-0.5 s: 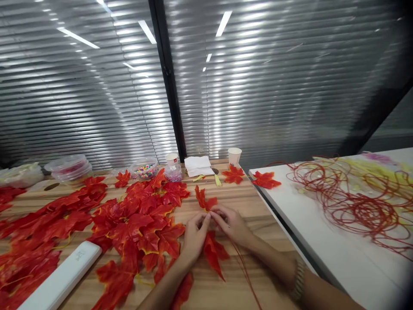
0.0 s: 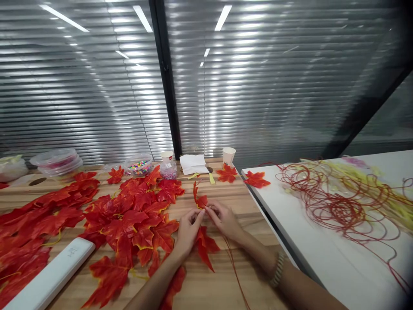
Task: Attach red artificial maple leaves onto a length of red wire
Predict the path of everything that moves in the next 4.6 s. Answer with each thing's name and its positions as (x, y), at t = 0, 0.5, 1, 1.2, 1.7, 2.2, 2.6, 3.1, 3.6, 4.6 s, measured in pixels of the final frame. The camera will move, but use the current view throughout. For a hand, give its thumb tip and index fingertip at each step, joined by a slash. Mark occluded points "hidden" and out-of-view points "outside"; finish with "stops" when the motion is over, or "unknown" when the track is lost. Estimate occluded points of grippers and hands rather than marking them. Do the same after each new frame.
red artificial maple leaf: (204, 234) (205, 236) (211, 232) (211, 234) (206, 227) (179, 211) (185, 214) (193, 231) (204, 237) (204, 237)
length of red wire: (230, 250) (230, 254) (234, 260) (234, 266) (230, 252) (230, 248) (229, 245) (229, 248) (231, 245) (225, 252)
left hand: (204, 212)/(207, 214) (204, 213)/(208, 216) (209, 217)/(207, 212) (209, 216)/(209, 214) (200, 213)/(200, 213) (163, 202)/(165, 200) (172, 198)/(171, 195) (179, 212)/(177, 219) (215, 223)/(216, 212) (210, 216)/(213, 225)
right hand: (208, 210)/(204, 209) (208, 210)/(205, 210) (213, 205)/(210, 204) (212, 205)/(209, 205) (210, 204)/(207, 204) (213, 205)/(210, 203) (211, 208)/(207, 207) (210, 208)/(206, 207) (214, 202)/(212, 202) (208, 207)/(207, 210)

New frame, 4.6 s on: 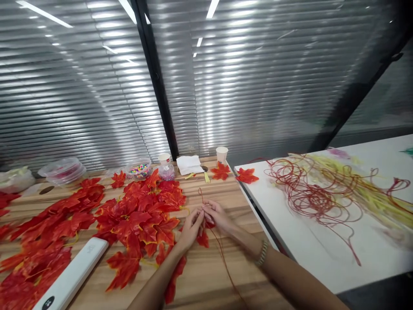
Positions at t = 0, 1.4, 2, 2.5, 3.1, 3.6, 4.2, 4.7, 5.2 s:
length of red wire: (218, 241) (209, 249) (211, 250) (211, 253) (212, 258) (202, 265) (219, 256) (223, 248) (224, 246)
left hand: (204, 214)/(208, 221) (198, 216)/(195, 211) (199, 214)/(197, 216) (204, 217)/(205, 218) (200, 215)/(198, 214) (181, 204)/(180, 202) (210, 222)/(212, 229) (200, 221)/(199, 212) (201, 228)/(198, 222)
right hand: (203, 206)/(203, 208) (213, 212)/(208, 206) (211, 217)/(206, 211) (205, 215)/(206, 218) (208, 211)/(206, 213) (196, 253)/(197, 255) (206, 214)/(204, 215) (209, 208)/(210, 210) (208, 209)/(207, 210)

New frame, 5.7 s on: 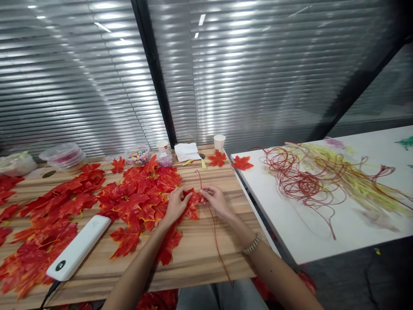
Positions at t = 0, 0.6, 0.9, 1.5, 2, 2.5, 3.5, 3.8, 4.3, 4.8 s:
red artificial maple leaf: (192, 204) (196, 210) (200, 212) (202, 213) (202, 211) (200, 211) (199, 204) stops
length of red wire: (214, 222) (213, 225) (214, 226) (216, 228) (216, 229) (218, 232) (211, 230) stops
left hand: (192, 194)/(190, 195) (194, 195)/(197, 193) (198, 197)/(200, 197) (200, 199)/(200, 201) (200, 201)/(201, 196) (200, 199)/(199, 197) (198, 203)/(201, 204) (198, 203)/(202, 205) (193, 193)/(192, 192) (193, 195)/(197, 191)

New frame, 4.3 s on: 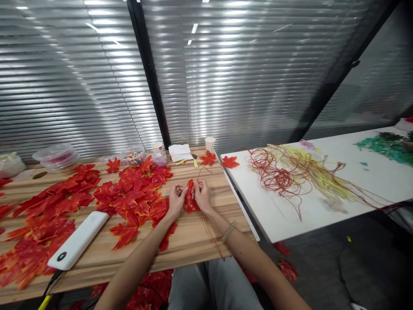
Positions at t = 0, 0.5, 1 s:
left hand: (187, 188)/(185, 187) (187, 189)/(190, 186) (180, 183)/(183, 184)
right hand: (197, 182)/(196, 185) (191, 186)/(190, 187) (184, 191)/(182, 193)

